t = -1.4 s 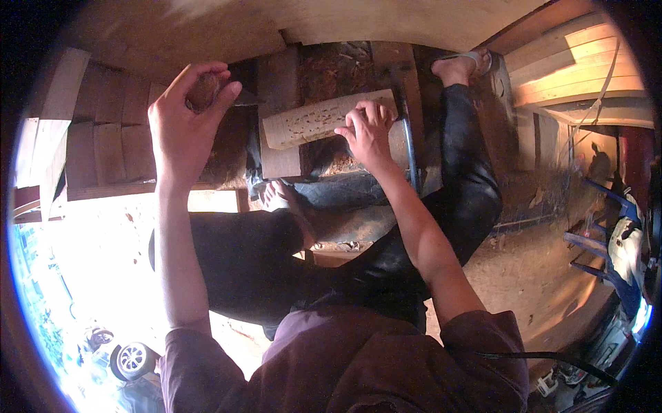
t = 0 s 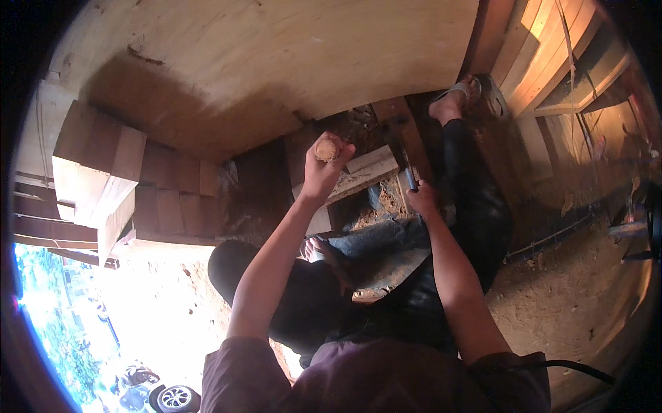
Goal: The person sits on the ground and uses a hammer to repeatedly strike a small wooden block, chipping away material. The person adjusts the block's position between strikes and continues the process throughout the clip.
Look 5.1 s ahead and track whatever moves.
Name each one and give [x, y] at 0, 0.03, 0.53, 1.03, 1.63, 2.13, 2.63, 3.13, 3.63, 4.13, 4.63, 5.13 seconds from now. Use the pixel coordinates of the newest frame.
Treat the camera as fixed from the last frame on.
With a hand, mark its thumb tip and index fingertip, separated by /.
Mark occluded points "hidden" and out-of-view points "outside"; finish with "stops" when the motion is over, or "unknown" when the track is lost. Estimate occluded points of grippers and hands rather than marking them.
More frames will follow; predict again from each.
claw hammer with blue metal handle: [407, 165] [407, 165] [407, 166] [407, 166] [420, 147] [433, 149] [433, 154] [426, 154] [430, 151] [459, 138] [447, 86] [519, 92]
chisel with round wooden handle: [327, 151] [327, 150] [342, 153] [323, 151] [332, 146] [343, 148] [339, 145] [334, 143] [332, 145] [347, 144] [337, 139] [331, 139]
left hand: [352, 148]/[341, 151] [353, 148]/[341, 152] [363, 153]/[354, 152] [348, 148]/[340, 150] [354, 146]/[346, 148] [363, 151]/[355, 150] [361, 147]/[351, 147] [356, 144]/[348, 144] [354, 146]/[347, 146] [364, 145]/[356, 145] [358, 140]/[348, 141] [350, 142]/[342, 147]
right hand: [409, 189]/[416, 184] [407, 191]/[413, 186] [406, 188]/[416, 180] [405, 189]/[417, 179] [423, 172]/[429, 172] [428, 176]/[431, 179] [427, 176]/[433, 182] [421, 175]/[428, 182] [426, 173]/[429, 178] [452, 185]/[452, 187] [446, 175]/[444, 153] [470, 214]/[473, 157]

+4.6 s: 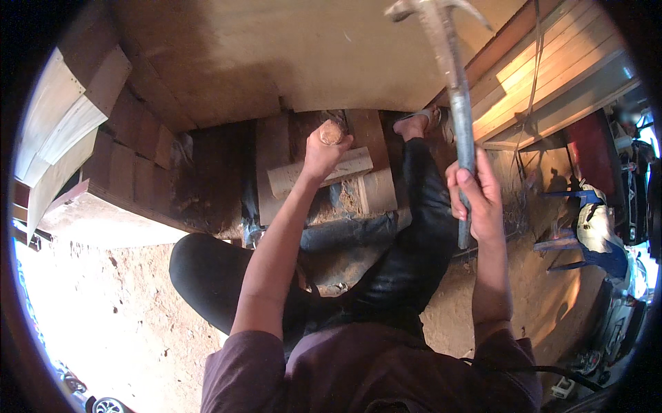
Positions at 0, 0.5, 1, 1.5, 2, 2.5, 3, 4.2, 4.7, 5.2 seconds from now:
claw hammer with blue metal handle: [461, 114] [508, 129] [450, 144] [413, 155] [498, 112] [385, 168] [387, 167] [408, 139] [399, 147] [395, 158]
chisel with round wooden handle: [330, 134] [323, 133] [325, 146] [318, 140] [322, 138] [322, 141] [323, 139] [323, 136] [329, 137] [334, 137]
right hand: [461, 171]/[455, 157] [478, 197]/[476, 162] [393, 202]/[397, 190] [409, 191]/[408, 187] [496, 133]/[480, 107] [417, 217]/[419, 186] [414, 213]/[418, 183] [432, 207]/[434, 178] [433, 204]/[431, 178] [418, 204]/[418, 187]

